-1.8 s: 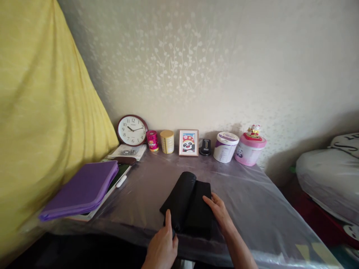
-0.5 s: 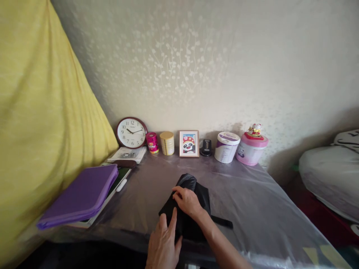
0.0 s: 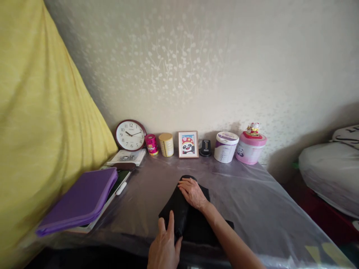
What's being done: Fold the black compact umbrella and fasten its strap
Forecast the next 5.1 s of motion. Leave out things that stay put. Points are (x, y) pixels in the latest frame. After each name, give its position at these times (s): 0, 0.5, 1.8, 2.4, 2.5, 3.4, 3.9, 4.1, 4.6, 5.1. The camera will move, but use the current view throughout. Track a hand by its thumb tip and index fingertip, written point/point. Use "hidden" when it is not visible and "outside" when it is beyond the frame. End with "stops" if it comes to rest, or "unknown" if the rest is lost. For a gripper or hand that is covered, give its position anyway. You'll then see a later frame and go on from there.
left hand: (174, 234)/(171, 212) (176, 235)/(172, 212) (175, 232)/(168, 212) (173, 232)/(166, 212) (173, 232)/(166, 212) (172, 235)/(164, 212) (171, 237)/(170, 214) (172, 237)/(169, 212) stops
right hand: (182, 189)/(177, 188) (197, 181)/(195, 176) (208, 193)/(205, 197) (195, 182)/(195, 186) (190, 180)/(189, 180) (176, 184)/(178, 178) (173, 207)/(167, 206) (173, 205)/(168, 202) (180, 177)/(177, 175) (186, 181)/(183, 177)

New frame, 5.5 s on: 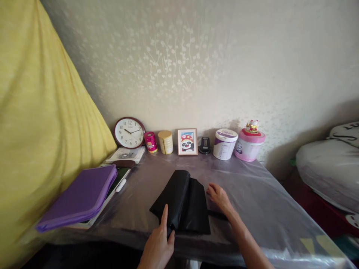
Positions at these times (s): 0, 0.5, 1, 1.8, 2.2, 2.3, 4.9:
left hand: (170, 229)/(164, 207) (171, 227)/(163, 206) (170, 228)/(163, 206) (170, 231)/(164, 213) (170, 231)/(161, 206) (171, 234)/(166, 207) (173, 226)/(169, 215)
right hand: (209, 187)/(206, 185) (201, 186)/(200, 190) (201, 186)/(202, 194) (175, 178)/(177, 174) (172, 184)/(171, 179) (171, 186)/(169, 182) (200, 209)/(195, 206)

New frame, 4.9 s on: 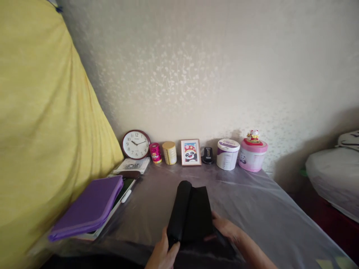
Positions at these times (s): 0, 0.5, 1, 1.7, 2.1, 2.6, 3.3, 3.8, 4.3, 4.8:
right hand: (203, 222)/(198, 218) (205, 199)/(205, 202) (184, 190)/(185, 187) (176, 194)/(177, 189) (172, 205)/(168, 205) (173, 195)/(172, 199) (209, 189)/(208, 189) (202, 208)/(202, 207) (176, 195)/(177, 191) (171, 198)/(173, 192)

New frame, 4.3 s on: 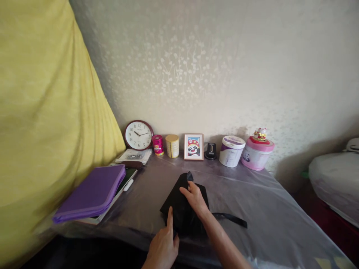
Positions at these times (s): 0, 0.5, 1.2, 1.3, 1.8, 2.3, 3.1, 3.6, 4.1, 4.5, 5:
right hand: (179, 187)/(180, 183) (173, 190)/(176, 184) (173, 207)/(166, 207) (173, 209)/(166, 208) (176, 182)/(173, 185) (199, 178)/(197, 177) (207, 197)/(205, 197) (199, 199)/(200, 198) (197, 194)/(196, 196) (178, 183)/(179, 180) (172, 185)/(172, 183)

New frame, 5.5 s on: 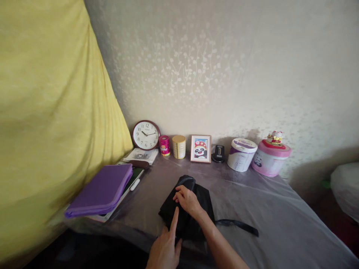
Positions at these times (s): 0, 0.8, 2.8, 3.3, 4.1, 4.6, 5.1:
left hand: (176, 239)/(174, 211) (175, 236)/(170, 214) (175, 235)/(169, 216) (175, 236)/(169, 216) (176, 235)/(166, 212) (174, 239)/(171, 213) (175, 238)/(170, 212)
right hand: (179, 193)/(174, 190) (179, 190)/(175, 189) (204, 197)/(205, 204) (190, 186)/(190, 189) (176, 192)/(173, 189) (178, 207)/(171, 206) (181, 180)/(179, 179)

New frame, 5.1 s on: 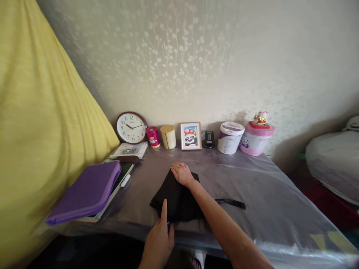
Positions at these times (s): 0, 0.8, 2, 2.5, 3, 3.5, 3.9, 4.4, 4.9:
right hand: (173, 169)/(171, 169) (198, 178)/(195, 178) (171, 174)/(172, 169) (166, 179)/(166, 175) (168, 200)/(161, 199) (171, 171)/(167, 169) (196, 170)/(193, 170) (191, 175)/(188, 175) (182, 175)/(183, 177)

